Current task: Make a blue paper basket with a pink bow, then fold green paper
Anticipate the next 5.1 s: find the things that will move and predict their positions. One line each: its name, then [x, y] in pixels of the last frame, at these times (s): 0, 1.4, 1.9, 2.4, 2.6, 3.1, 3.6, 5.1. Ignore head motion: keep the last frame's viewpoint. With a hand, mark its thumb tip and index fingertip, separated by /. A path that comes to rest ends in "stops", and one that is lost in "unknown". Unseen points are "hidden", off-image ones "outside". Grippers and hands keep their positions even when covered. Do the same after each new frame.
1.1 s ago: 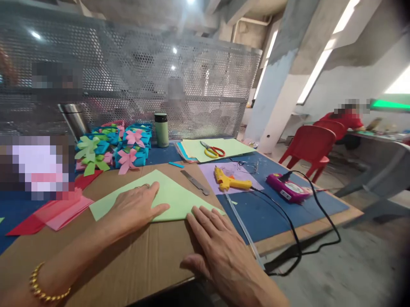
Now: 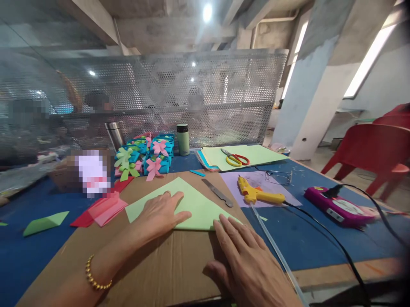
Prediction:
light green paper sheet: [192, 206] [179, 205] [182, 206] [175, 205] [176, 199] [151, 236] [179, 249] [165, 234]
left hand: [187, 211]/[182, 199] [156, 227]/[157, 224] [162, 225]/[157, 232] [161, 225]/[157, 221] [140, 224]/[140, 213] [61, 261]/[104, 202] [96, 251]/[108, 232] [104, 263]/[112, 260]
right hand: [208, 259]/[213, 223] [191, 250]/[192, 225] [187, 190]/[191, 183] unknown

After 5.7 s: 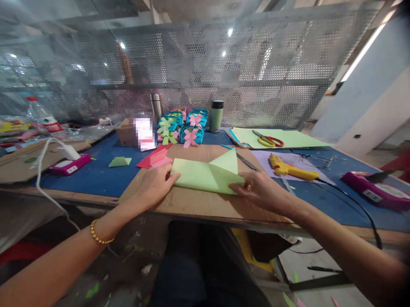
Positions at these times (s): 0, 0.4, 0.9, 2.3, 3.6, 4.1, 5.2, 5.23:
light green paper sheet: [208, 175] [209, 174] [208, 176] [207, 175] [213, 175] [216, 177] [216, 173] [216, 173]
left hand: [177, 173]/[171, 180] [179, 177]/[172, 178] [179, 177]/[172, 179] [178, 175]/[171, 178] [185, 178]/[186, 183] [206, 185]/[191, 177] stops
right hand: [233, 185]/[243, 191] [232, 185]/[246, 191] [231, 185]/[243, 192] [229, 185]/[239, 190] [229, 185]/[238, 189] [233, 187]/[232, 166] [228, 197]/[224, 204] [226, 198]/[221, 204]

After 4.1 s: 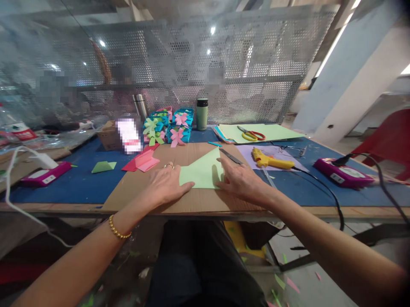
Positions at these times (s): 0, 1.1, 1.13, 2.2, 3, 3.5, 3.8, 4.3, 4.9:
light green paper sheet: [202, 173] [201, 169] [201, 169] [196, 170] stops
left hand: [193, 182]/[178, 175] [193, 182]/[178, 174] [193, 182]/[178, 174] [175, 186]/[169, 185] [204, 203]/[194, 192] [210, 219]/[195, 191] [210, 222]/[196, 192] [178, 216]/[166, 189] [205, 218]/[194, 188]
right hand: [219, 181]/[217, 162] [213, 191]/[209, 198] [211, 192]/[207, 199] [216, 189]/[205, 198] [210, 191]/[210, 199] [217, 199]/[218, 202] [213, 199]/[215, 198] [198, 201]/[203, 201] [198, 202]/[203, 201]

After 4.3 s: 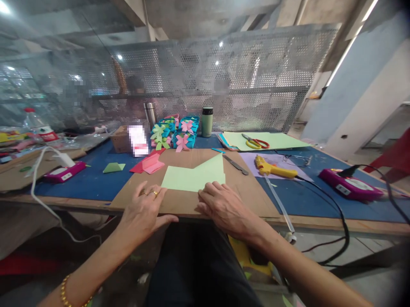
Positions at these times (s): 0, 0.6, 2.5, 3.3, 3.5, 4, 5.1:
flat metal knife: [235, 165] [235, 165] hidden [232, 174] [232, 177] [234, 187] [236, 197]
left hand: [179, 218]/[169, 191] [205, 222]/[195, 192] [204, 184]/[196, 184] [201, 183]/[196, 184] [202, 183]/[196, 184] [213, 180]/[198, 182] [217, 180]/[198, 179]

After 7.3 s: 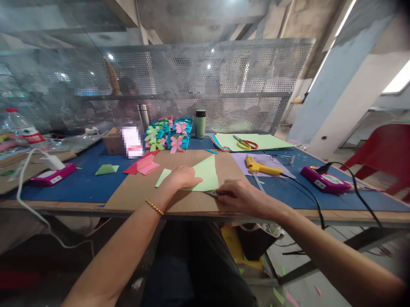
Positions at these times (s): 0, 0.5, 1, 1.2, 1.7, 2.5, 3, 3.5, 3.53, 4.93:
flat metal knife: [212, 194] [204, 194] [210, 191] [203, 193] [194, 192] [187, 192] [181, 190] [176, 190] [176, 190] [270, 170]
right hand: [220, 197]/[219, 202] [213, 198]/[211, 201] [218, 194]/[215, 199] [210, 195]/[211, 200] [200, 194]/[201, 198] [196, 194]/[192, 195] [191, 193]/[186, 193] [185, 192]/[182, 194] [185, 192]/[181, 194] [275, 177]/[272, 176]

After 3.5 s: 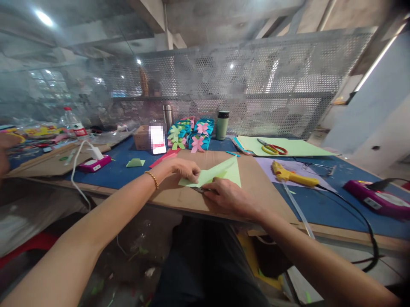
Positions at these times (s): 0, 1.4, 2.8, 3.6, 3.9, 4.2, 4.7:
light green paper sheet: [218, 173] hidden [215, 176] [219, 188] [217, 184] [221, 182] [222, 184]
flat metal knife: [200, 189] [305, 181] hidden [263, 170] stops
right hand: [207, 192]/[203, 194] [311, 189]/[307, 188] [229, 160]/[228, 156] [244, 221]/[232, 207] [245, 201]/[241, 207] [244, 175]/[242, 175] [241, 177]/[241, 167]

